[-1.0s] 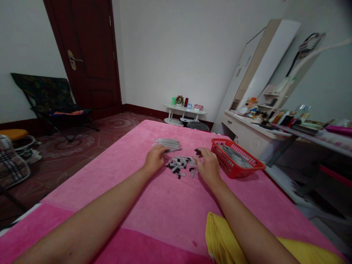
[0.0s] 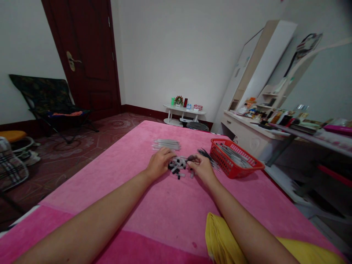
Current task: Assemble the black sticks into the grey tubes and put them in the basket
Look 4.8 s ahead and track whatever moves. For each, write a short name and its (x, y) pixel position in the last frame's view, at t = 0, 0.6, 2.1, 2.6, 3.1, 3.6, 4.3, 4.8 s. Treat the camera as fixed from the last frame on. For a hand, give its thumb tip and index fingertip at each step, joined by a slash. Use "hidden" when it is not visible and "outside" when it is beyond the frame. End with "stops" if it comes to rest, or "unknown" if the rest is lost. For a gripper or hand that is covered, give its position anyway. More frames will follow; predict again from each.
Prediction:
left hand: (171, 159)/(177, 157) (172, 161)/(179, 160) (172, 161)/(179, 160) (173, 162)/(179, 161) (173, 163)/(180, 162) stops
right hand: (188, 163)/(188, 160) (189, 158)/(190, 159) (186, 162)/(187, 164) (185, 163)/(187, 162) (186, 165)/(185, 163) (187, 165)/(185, 164) (186, 161)/(186, 167) (186, 162)/(187, 167)

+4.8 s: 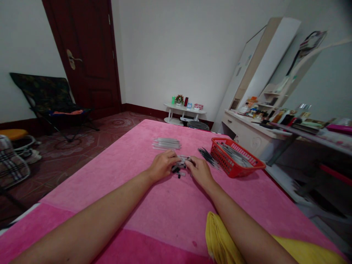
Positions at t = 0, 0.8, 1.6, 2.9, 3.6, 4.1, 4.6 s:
grey pen tube: (181, 158) (180, 158) (176, 154) (167, 149) (168, 152) (171, 153) (173, 154)
left hand: (175, 163)/(182, 162) (177, 164)/(182, 163) (174, 158)/(179, 155) (167, 146)/(164, 144) (170, 148)/(167, 146) (172, 150)/(169, 147) (174, 152)/(169, 150)
right hand: (186, 161)/(187, 166) (185, 162)/(187, 166) (185, 163)/(184, 159) (187, 164)/(186, 165) (188, 162)/(186, 161) stops

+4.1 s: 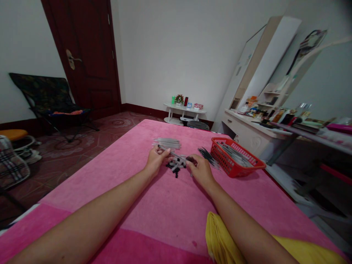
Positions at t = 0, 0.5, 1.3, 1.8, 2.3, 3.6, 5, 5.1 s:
grey pen tube: (171, 153) (173, 154) (176, 155) (175, 154) (177, 156) (206, 141) hidden hidden
left hand: (172, 150)/(168, 147) (174, 152)/(168, 150) (175, 152)/(170, 150) (173, 149)/(171, 150) (175, 152)/(173, 155) (172, 155)/(173, 148) (166, 155)/(167, 156) (166, 155)/(168, 155)
right hand: (188, 161)/(186, 161) (190, 161)/(187, 163) (188, 163)/(189, 167) (189, 162)/(187, 160) (191, 164)/(189, 164) (208, 150)/(210, 154) (200, 162)/(197, 159) (199, 163)/(195, 160)

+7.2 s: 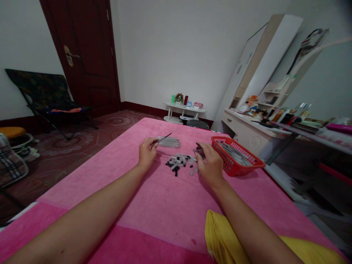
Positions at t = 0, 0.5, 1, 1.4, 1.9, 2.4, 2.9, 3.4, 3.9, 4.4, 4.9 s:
grey pen tube: (159, 140) (164, 145) (176, 155) (176, 155) (177, 155) (176, 156) (177, 156) (178, 156) stops
left hand: (157, 143)/(160, 141) (163, 148)/(167, 146) (172, 157)/(177, 157) (172, 158)/(177, 157) (173, 158)/(177, 158) stops
right hand: (198, 153)/(196, 145) (195, 166)/(192, 166) (191, 160)/(188, 159) (190, 161)/(188, 159) (191, 160)/(189, 160) (191, 161)/(189, 160) (191, 160)/(188, 160) (191, 160)/(189, 160) (190, 157)/(190, 163) (189, 158)/(190, 163) (190, 158)/(190, 165)

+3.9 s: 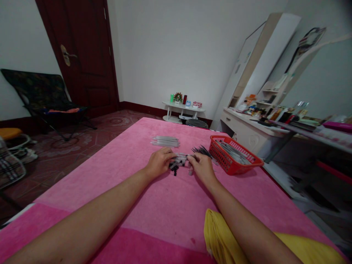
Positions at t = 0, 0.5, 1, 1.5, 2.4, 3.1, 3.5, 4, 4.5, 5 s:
grey pen tube: (179, 155) (178, 155) (179, 155) (178, 155) (178, 156) (162, 146) (166, 149) (169, 151) (172, 152) (179, 153)
left hand: (174, 160)/(178, 158) (173, 160)/(177, 158) (173, 160)/(177, 159) (173, 160)/(177, 159) (172, 159)/(177, 158) (167, 144)/(164, 143) (169, 146)/(167, 145) (171, 146)/(170, 146) (175, 149)/(172, 150) (181, 151)/(175, 150)

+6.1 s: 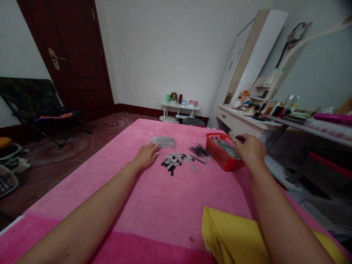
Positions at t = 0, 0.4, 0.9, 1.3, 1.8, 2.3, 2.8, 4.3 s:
grey pen tube: (164, 150) (163, 151) (164, 152) (157, 145) (157, 149) (163, 152) (159, 147) (162, 151)
black pen refill: (199, 160) (199, 160) (198, 159) (185, 151) (181, 154) (178, 153) (168, 147) hidden
left hand: (159, 153)/(161, 146) (157, 154)/(160, 153) (154, 152)/(158, 150) (158, 146)/(156, 143) (160, 146)/(157, 146) (169, 151)/(166, 150) (155, 143)/(155, 142) (161, 147)/(161, 149)
right hand: (233, 139)/(236, 140) (201, 157)/(199, 154) (205, 160)/(204, 159) (192, 155)/(189, 153) (188, 158)/(185, 157) (188, 156)/(184, 155) (189, 156)/(186, 155) (187, 163)/(185, 160)

